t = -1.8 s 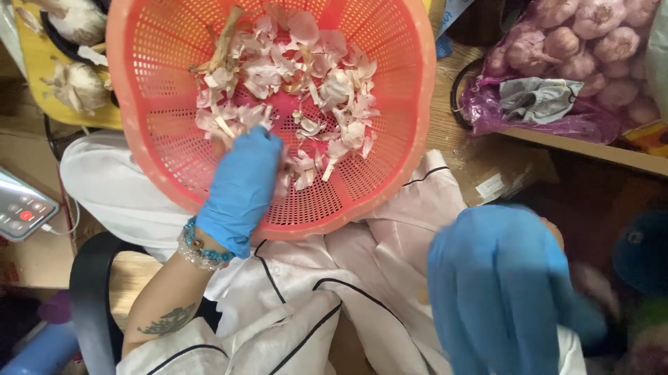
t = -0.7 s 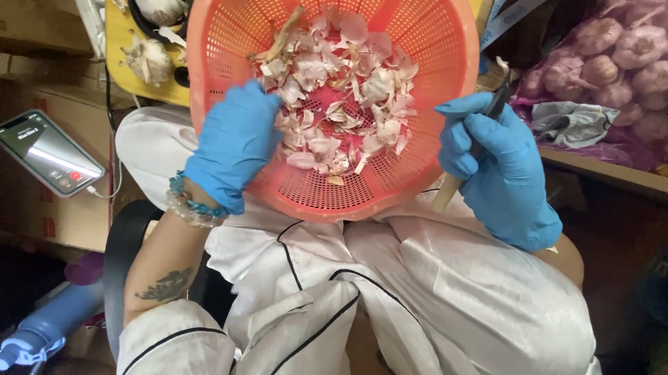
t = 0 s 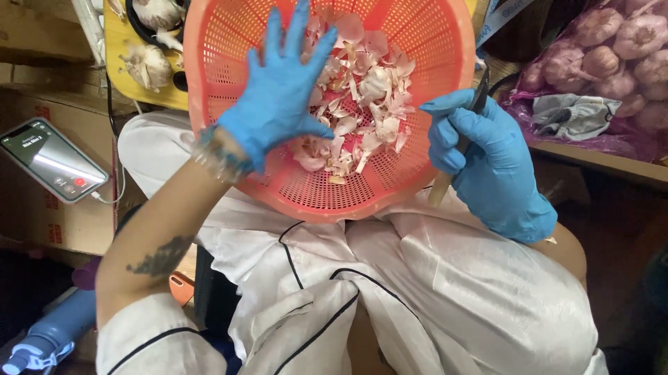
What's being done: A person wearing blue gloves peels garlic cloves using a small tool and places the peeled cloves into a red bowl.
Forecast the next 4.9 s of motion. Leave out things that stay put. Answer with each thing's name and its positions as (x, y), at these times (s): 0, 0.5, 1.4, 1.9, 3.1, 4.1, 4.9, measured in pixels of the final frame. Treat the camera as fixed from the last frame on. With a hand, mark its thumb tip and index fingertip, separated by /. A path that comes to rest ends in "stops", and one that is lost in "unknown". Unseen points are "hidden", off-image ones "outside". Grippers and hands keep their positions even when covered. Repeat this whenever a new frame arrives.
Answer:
small paring knife: (467, 127) (465, 126) (470, 127) (415, 147) hidden (419, 148) (408, 151)
partial garlic bulb: (374, 83) hidden hidden (324, 121) (358, 175) (377, 163) (377, 162)
pile of garlic skins: (347, 104) (355, 130) (340, 129) (321, 94) stops
left hand: (336, 143)/(333, 27) (378, 110)/(405, 91) (358, 110)/(355, 96) (338, 147)/(328, 97) (330, 150)/(361, 158) (334, 143)/(365, 181) (357, 162)/(357, 186)
right hand: (454, 112)/(429, 107) (449, 116)/(425, 113) (454, 115)/(428, 111) (380, 147)/(367, 121) (371, 175)/(353, 152) (392, 151)/(386, 135) (394, 151)/(390, 139)

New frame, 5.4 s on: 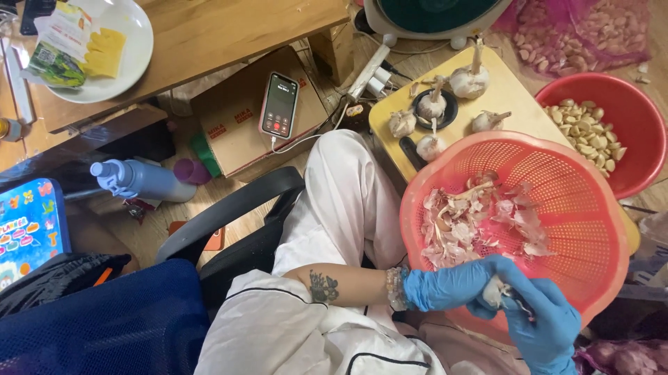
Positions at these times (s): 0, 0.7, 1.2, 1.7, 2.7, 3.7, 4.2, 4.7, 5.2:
small paring knife: (523, 306) (545, 328) (547, 310) (548, 292) (542, 292) (558, 310) (544, 282) (532, 297) (532, 304)
garlic clove: hidden hidden (568, 303) (513, 267) (512, 257) (520, 275) (513, 244) (519, 256) (516, 246)
left hand: (511, 289)/(506, 305) (534, 303)/(498, 295) (505, 280)/(489, 277) (530, 303)/(561, 287) (517, 252)/(494, 253) (537, 286)/(512, 270) (515, 250)/(494, 245) (527, 261)/(502, 253) (516, 248)/(505, 248)
right hand: (510, 293)/(510, 272) (521, 293)/(523, 291) (580, 294)/(568, 291) (526, 281)/(508, 281) (531, 280)/(520, 260) (521, 282)/(535, 282) (550, 288)/(564, 246) (540, 288)/(526, 247) (541, 279)/(543, 240)

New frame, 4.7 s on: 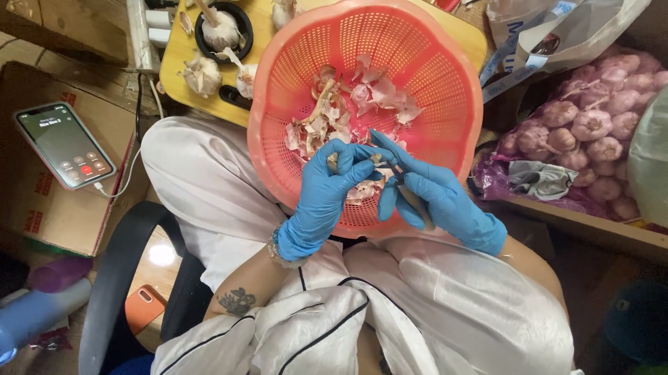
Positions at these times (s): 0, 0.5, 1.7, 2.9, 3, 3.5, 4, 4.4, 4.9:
small paring knife: (407, 190) (413, 193) (394, 164) hidden hidden hidden (392, 201) hidden hidden
garlic clove: (376, 159) (371, 147) (342, 141) (367, 179) (367, 180) (372, 183) (365, 193) (373, 169) (371, 171)
left hand: (385, 160)/(361, 167) (372, 150)/(365, 154) (348, 147)/(341, 145) (362, 181)/(360, 166) (363, 181)/(364, 169) (368, 179)/(369, 169) (360, 185)/(373, 182) (352, 163)/(366, 141) (374, 181)/(366, 149)
right hand: (408, 177)/(379, 143) (404, 169)/(392, 121) (386, 168)/(364, 141) (384, 195)/(365, 162) (384, 194)/(366, 163) (384, 192)/(374, 171) (394, 196)/(376, 179) (394, 176)/(380, 153) (391, 179)/(381, 158)

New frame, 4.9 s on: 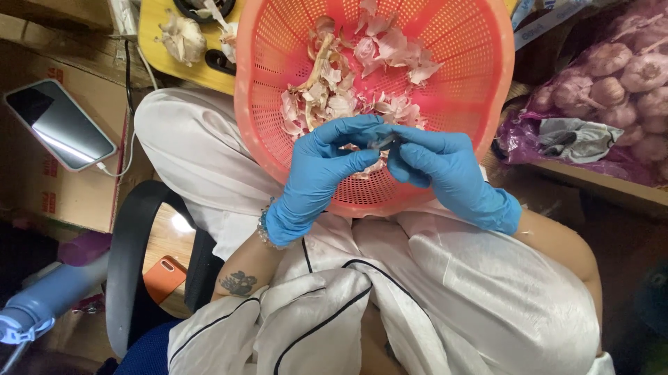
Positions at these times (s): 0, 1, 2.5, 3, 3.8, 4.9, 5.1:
garlic clove: (380, 142) (370, 144) (339, 150) (347, 135) (342, 159) stops
left hand: (383, 154)/(374, 117) (376, 162)/(369, 131) (354, 161)/(343, 137) (356, 148)/(339, 113) (350, 175)/(347, 138) (352, 168)/(344, 145) (355, 170)/(348, 149)
right hand: (404, 150)/(392, 127) (430, 109)/(409, 85) (355, 169)/(335, 141) (368, 165)/(343, 124) (377, 161)/(368, 107) (378, 182)/(364, 162) (380, 175)/(359, 156)

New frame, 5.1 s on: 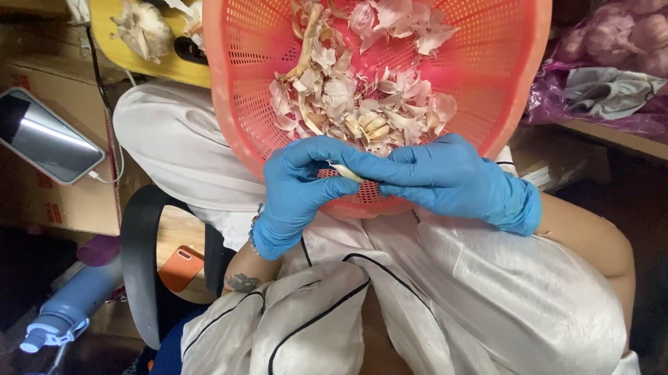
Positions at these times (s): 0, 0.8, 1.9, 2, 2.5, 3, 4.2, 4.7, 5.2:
small paring knife: hidden hidden hidden hidden hidden hidden (475, 124) (481, 128) (487, 132)
garlic clove: (347, 172) (370, 161) (358, 143) (361, 141) (348, 137) (353, 152) (444, 138) (451, 143) (455, 147)
left hand: (361, 183)/(352, 160) (373, 176)/(373, 134) (362, 154)/(363, 130) (365, 152)/(365, 127) (346, 139)/(345, 112) (353, 153)/(352, 131) outside (31, 107)/(32, 141) outside/(11, 139)
right hand: (390, 185)/(365, 168) (414, 129)/(395, 78) (397, 159)/(384, 93) (406, 157)/(382, 97) (369, 172)/(350, 132) (377, 183)/(363, 151) (441, 139)/(432, 135) (447, 143)/(441, 138) (451, 146)/(448, 146)

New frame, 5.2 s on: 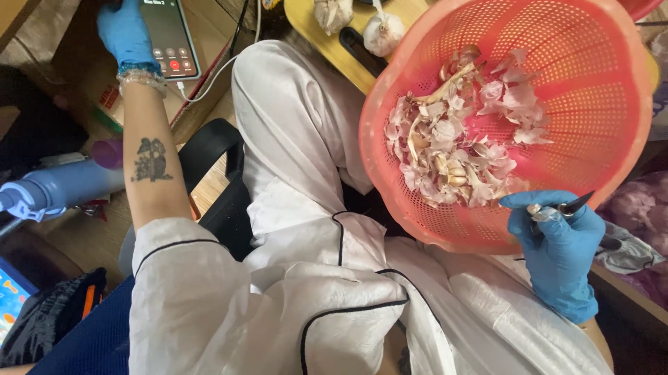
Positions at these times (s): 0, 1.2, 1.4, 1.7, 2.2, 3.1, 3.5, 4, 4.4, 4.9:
small paring knife: (569, 208) (541, 205) (525, 216) (522, 216) (488, 215) hidden hidden (531, 188) (484, 210) (505, 222)
garlic clove: (534, 209) (497, 196) (480, 207) (482, 206) (474, 199) (465, 199) (472, 216) (465, 195) (465, 207) (469, 218)
left hand: outside/(123, 16) (336, 136)/(334, 126) (473, 229)/(494, 189) (485, 209)/(497, 196) (475, 205)/(480, 188) (470, 209)/(474, 196) (478, 226)/(494, 205) (466, 211)/(469, 191) (473, 215)/(475, 201) (475, 229)/(478, 221)
right hand: (534, 206)/(524, 207) (497, 198)/(499, 181) (491, 218)/(491, 192) (486, 214)/(491, 192) (489, 219)/(492, 187) (500, 212)/(482, 190) (496, 222)/(489, 195) (525, 193)/(529, 156) (463, 212)/(472, 205) (473, 216)/(479, 225)

